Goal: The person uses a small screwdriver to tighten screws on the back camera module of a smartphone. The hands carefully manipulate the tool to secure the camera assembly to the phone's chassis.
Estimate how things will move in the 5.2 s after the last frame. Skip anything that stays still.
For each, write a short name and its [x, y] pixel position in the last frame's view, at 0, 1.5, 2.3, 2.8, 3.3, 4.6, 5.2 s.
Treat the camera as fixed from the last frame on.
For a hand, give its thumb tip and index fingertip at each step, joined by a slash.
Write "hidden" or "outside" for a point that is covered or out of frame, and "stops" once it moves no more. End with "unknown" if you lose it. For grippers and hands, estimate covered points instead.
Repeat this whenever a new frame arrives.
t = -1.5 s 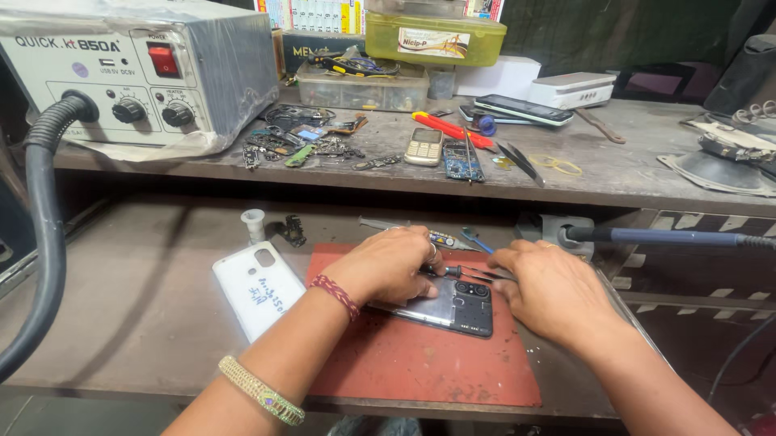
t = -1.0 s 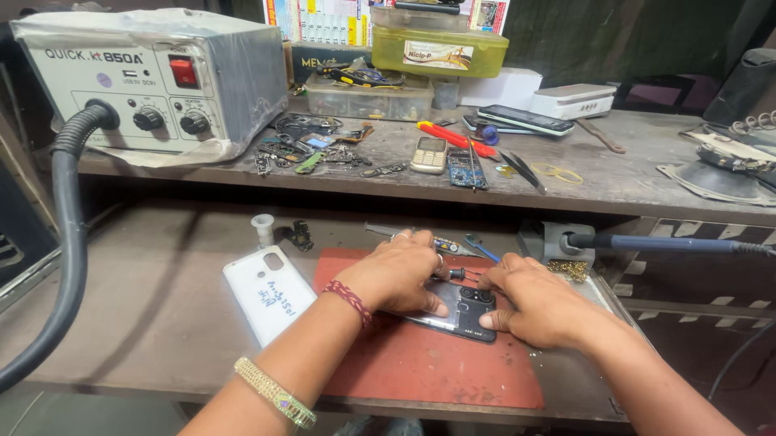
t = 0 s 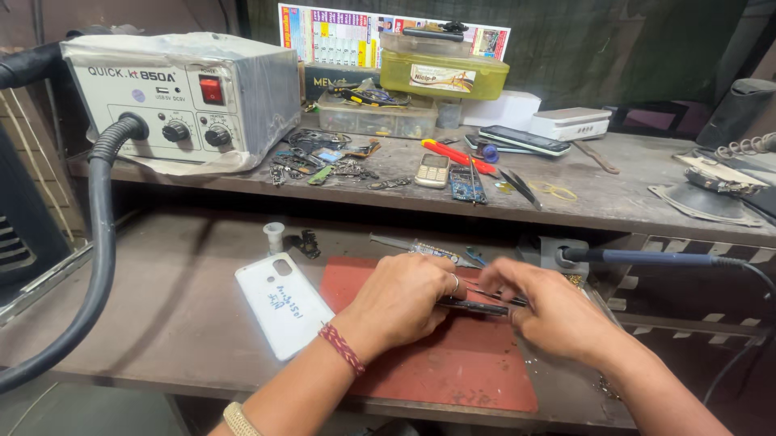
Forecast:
black smartphone without back cover: [451, 304] [417, 276] [392, 244] [390, 259] [388, 268] [351, 255] [353, 255]
small black and teal screwdriver: [449, 278] [449, 278] [421, 297] [444, 290] [436, 306] [382, 279] [398, 280]
left hand: [440, 311]/[457, 300] [424, 247]/[435, 244] [400, 218]/[407, 212] [398, 233]/[406, 228] [394, 241]/[402, 235] [354, 228]/[363, 218] [356, 229]/[365, 219]
right hand: [517, 318]/[482, 281] [490, 286]/[488, 286] [450, 303]/[454, 286] [473, 303]/[474, 289] [478, 333]/[476, 320] [396, 315]/[397, 307] [421, 314]/[403, 293]

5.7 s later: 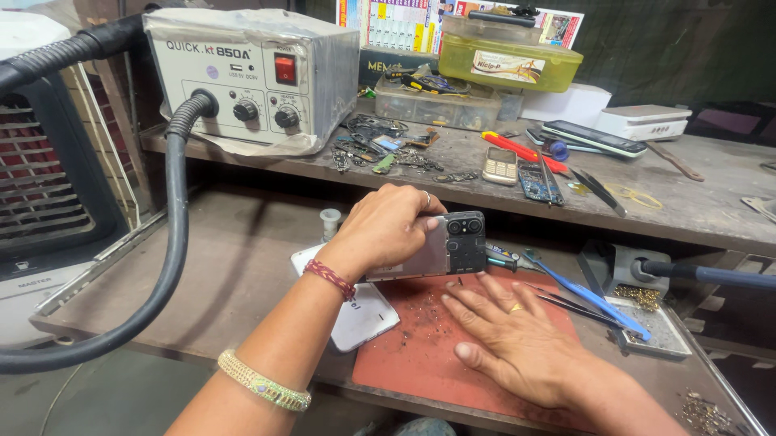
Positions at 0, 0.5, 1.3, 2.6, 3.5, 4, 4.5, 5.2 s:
black smartphone without back cover: [427, 248] [419, 243] [418, 245] [420, 241] [421, 237] [428, 230] [444, 236] [467, 253]
small black and teal screwdriver: [495, 260] [495, 260] [495, 260] [495, 260] [495, 260] [491, 258] [502, 264] [562, 270]
left hand: [433, 223]/[440, 213] [427, 219]/[435, 207] [426, 219]/[434, 210] [426, 215]/[434, 205] [427, 211]/[434, 200] [434, 202]/[442, 191] [453, 209]/[459, 199] [482, 226]/[496, 218]
right hand: [460, 352]/[448, 297] [441, 329]/[425, 286] [454, 330]/[434, 290] [434, 316]/[427, 263] [442, 309]/[437, 296] [511, 271]/[512, 263] [510, 274]/[507, 254] [580, 251]/[570, 239]

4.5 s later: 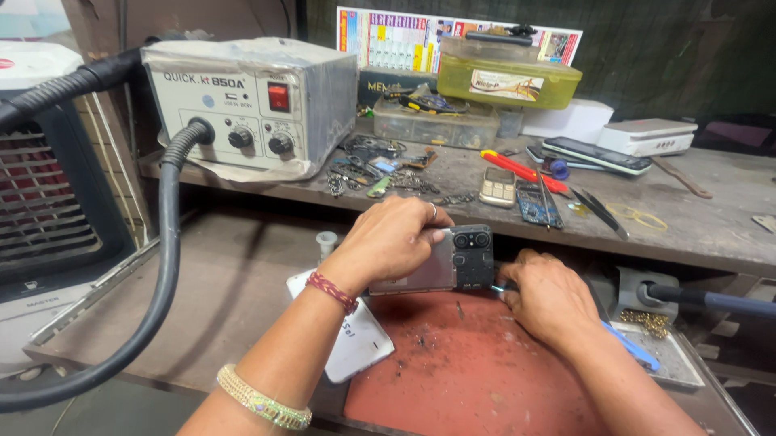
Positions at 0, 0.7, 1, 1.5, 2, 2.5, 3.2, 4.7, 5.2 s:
black smartphone without back cover: [433, 263] [458, 281] [489, 319] [507, 344] [511, 343] [514, 348] [514, 355] [510, 364] [510, 364]
small black and teal screwdriver: [495, 289] [554, 297] [595, 320] [621, 286] [600, 291] [592, 293] [569, 297] [560, 322] [599, 313]
left hand: [440, 235]/[447, 225] [470, 253]/[485, 244] [507, 290]/[525, 282] [527, 319]/[547, 310] [531, 336]/[548, 310] [525, 342]/[551, 312] [522, 346]/[525, 324] [580, 307]/[604, 294] [617, 326]/[594, 298]
right hand: [505, 299]/[502, 277] [574, 276]/[564, 263] [585, 297]/[588, 276] [607, 286]/[609, 286] [586, 294]/[584, 290] [578, 299]/[576, 299] [561, 311]/[555, 304] [553, 338]/[544, 334] [559, 347]/[555, 340]

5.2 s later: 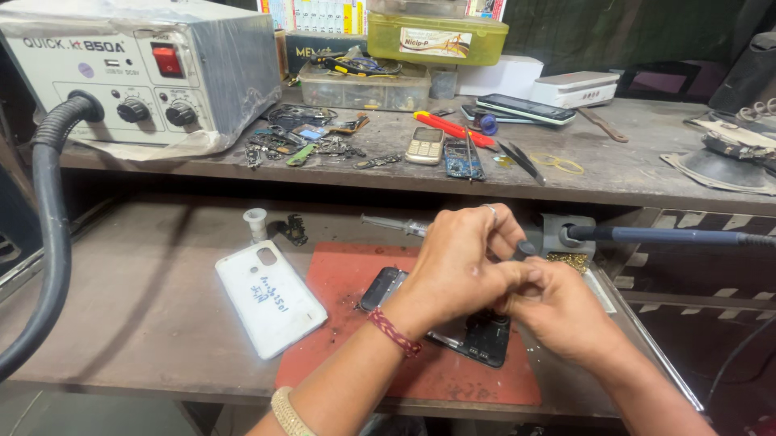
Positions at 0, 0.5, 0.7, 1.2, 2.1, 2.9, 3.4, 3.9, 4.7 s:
small black and teal screwdriver: [517, 262] [488, 267] [487, 266] [499, 271] [492, 263] [497, 263] [495, 270] [502, 269] [483, 268]
left hand: [534, 273]/[513, 247] [501, 272]/[493, 267] [495, 279]/[467, 260] [499, 275]/[511, 257] [493, 260]/[491, 256] [509, 280]/[489, 259] [493, 282]/[495, 255] [497, 262]/[514, 246] [495, 287]/[456, 261]
right hand: [489, 300]/[487, 294] [479, 294]/[469, 283] [484, 299]/[473, 286] [490, 296]/[475, 275] [484, 290]/[474, 252] [486, 295]/[482, 290] [487, 309]/[477, 294] [486, 297]/[473, 280] [481, 289]/[481, 299]

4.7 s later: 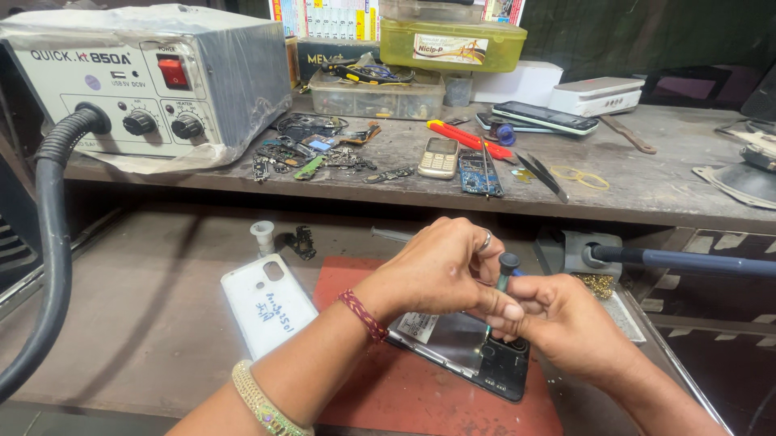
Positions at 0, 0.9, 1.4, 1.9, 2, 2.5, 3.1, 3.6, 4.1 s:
small black and teal screwdriver: [500, 294] [509, 303] [514, 297] [512, 297] [515, 295] [511, 301] [512, 298] [509, 290] [503, 292]
left hand: [513, 320]/[471, 289] [521, 308]/[505, 285] [511, 293]/[530, 275] [521, 319]/[491, 284] [526, 323]/[494, 284] [514, 298]/[535, 282] [526, 321]/[496, 284] [510, 278]/[518, 260] [520, 291]/[494, 272]
right hand: [498, 316]/[497, 326] [503, 327]/[507, 329] [506, 323]/[495, 320] [497, 329]/[510, 333] [496, 327]/[511, 330] [506, 323]/[494, 313] [501, 329]/[518, 337] [505, 314]/[491, 310] [503, 320]/[488, 316]

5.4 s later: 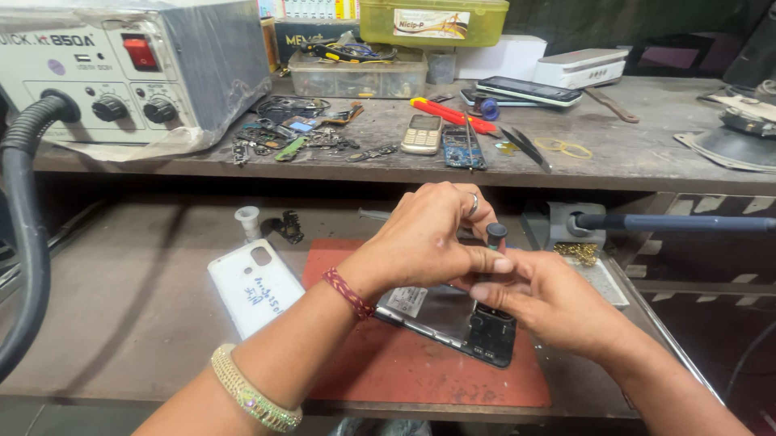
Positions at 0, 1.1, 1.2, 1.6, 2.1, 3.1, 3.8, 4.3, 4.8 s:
small black and teal screwdriver: [489, 260] [489, 255] [492, 255] [486, 267] [481, 260] [497, 246] [509, 269] [515, 265] [510, 258]
left hand: [514, 269]/[472, 243] [509, 270]/[465, 243] [513, 271]/[469, 244] [497, 252]/[507, 257] [493, 261]/[466, 242] [470, 294]/[472, 248] [466, 342]/[481, 305] [465, 310]/[491, 292] [457, 291]/[500, 289]
right hand: [474, 292]/[461, 282] [476, 292]/[475, 284] [480, 292]/[478, 286] [488, 288]/[465, 272] [474, 297]/[470, 282] [492, 270]/[478, 248] [497, 290]/[492, 273] [508, 289]/[498, 267] [505, 286]/[498, 263]

